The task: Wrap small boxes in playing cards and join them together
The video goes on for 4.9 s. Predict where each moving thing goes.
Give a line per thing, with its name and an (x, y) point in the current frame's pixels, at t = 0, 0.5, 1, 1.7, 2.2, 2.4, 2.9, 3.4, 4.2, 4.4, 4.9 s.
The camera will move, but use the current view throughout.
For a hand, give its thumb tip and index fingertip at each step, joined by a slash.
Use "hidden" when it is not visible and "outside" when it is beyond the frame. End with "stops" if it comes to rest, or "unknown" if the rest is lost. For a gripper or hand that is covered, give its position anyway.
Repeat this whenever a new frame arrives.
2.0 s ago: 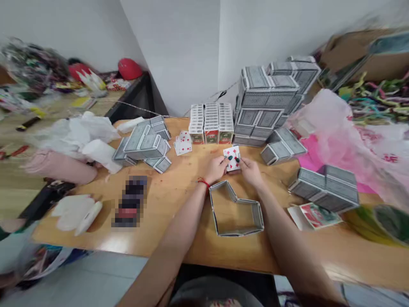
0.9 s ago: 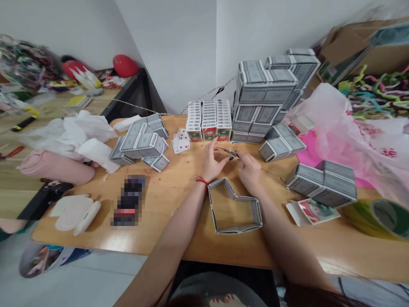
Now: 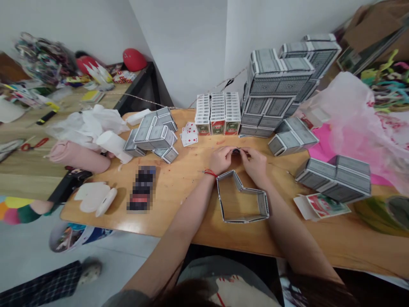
left hand: (233, 152)/(238, 149) (235, 151)/(237, 150) (232, 151)/(237, 148) (228, 149)/(232, 147) (232, 150)/(231, 150) (229, 149)/(231, 149) (230, 150)/(232, 149) (228, 149)/(229, 148) (226, 148)/(227, 145) (229, 149)/(230, 148) (223, 146)/(229, 142)

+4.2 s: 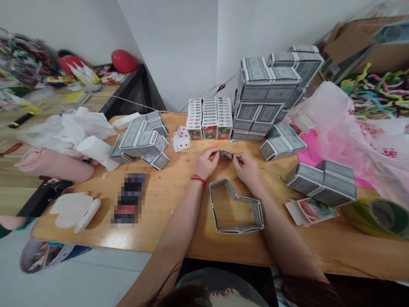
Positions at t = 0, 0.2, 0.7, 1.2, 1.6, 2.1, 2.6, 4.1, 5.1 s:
left hand: (219, 154)/(220, 151) (221, 155)/(223, 154) (215, 152)/(221, 148) (223, 154)/(219, 140) (223, 153)/(220, 140) (224, 153)/(224, 139) (229, 161)/(225, 140) (229, 159)/(226, 141) (222, 151)/(226, 149)
right hand: (234, 159)/(232, 159) (234, 159)/(232, 158) (236, 156)/(234, 156) (234, 156)/(233, 150) (234, 155)/(234, 142) (233, 153)/(233, 141) (235, 153)/(237, 139) (235, 150)/(234, 145) (233, 151)/(231, 149)

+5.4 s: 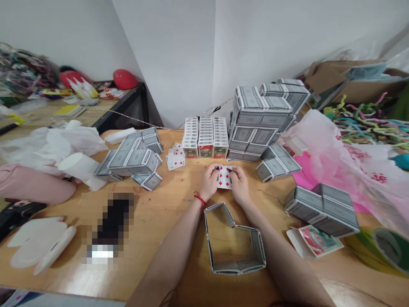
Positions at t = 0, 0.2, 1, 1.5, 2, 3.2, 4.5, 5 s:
right hand: (231, 173)/(228, 171) (232, 174)/(229, 171) (234, 172)/(234, 170) (232, 172)/(232, 173) (226, 176)/(222, 179) (224, 175)/(222, 174) (232, 172)/(229, 170) (231, 176)/(225, 169)

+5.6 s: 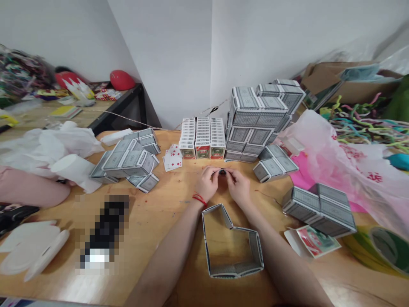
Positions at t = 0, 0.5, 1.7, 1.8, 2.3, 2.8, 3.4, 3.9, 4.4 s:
left hand: (218, 173)/(221, 172) (220, 173)/(221, 171) (219, 180)/(225, 172) (219, 179)/(225, 171) (220, 172)/(219, 165) (219, 173)/(221, 170) (215, 169)/(217, 165) (214, 170)/(218, 169) (210, 170)/(214, 172)
right hand: (227, 175)/(223, 171) (231, 174)/(226, 170) (235, 174)/(228, 170) (236, 175)/(228, 170) (236, 172)/(231, 169) (233, 169)/(231, 169) (223, 175)/(224, 176) stops

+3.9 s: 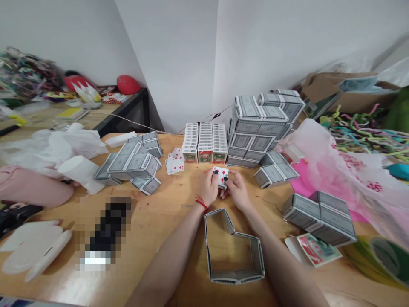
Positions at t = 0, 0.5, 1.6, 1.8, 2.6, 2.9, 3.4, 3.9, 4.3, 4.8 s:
red diamond playing cards: (220, 177) (219, 179) (222, 182) (223, 183) (223, 186) (222, 185) (223, 186) (220, 180) (223, 180) (224, 181)
right hand: (226, 180)/(227, 174) (225, 180)/(224, 178) (228, 181)/(226, 180) (228, 180)/(227, 180) (228, 183)/(226, 183) (229, 183)/(226, 183) (228, 184)/(224, 184) (227, 178)/(224, 177) (228, 176)/(226, 179) (230, 176)/(227, 180)

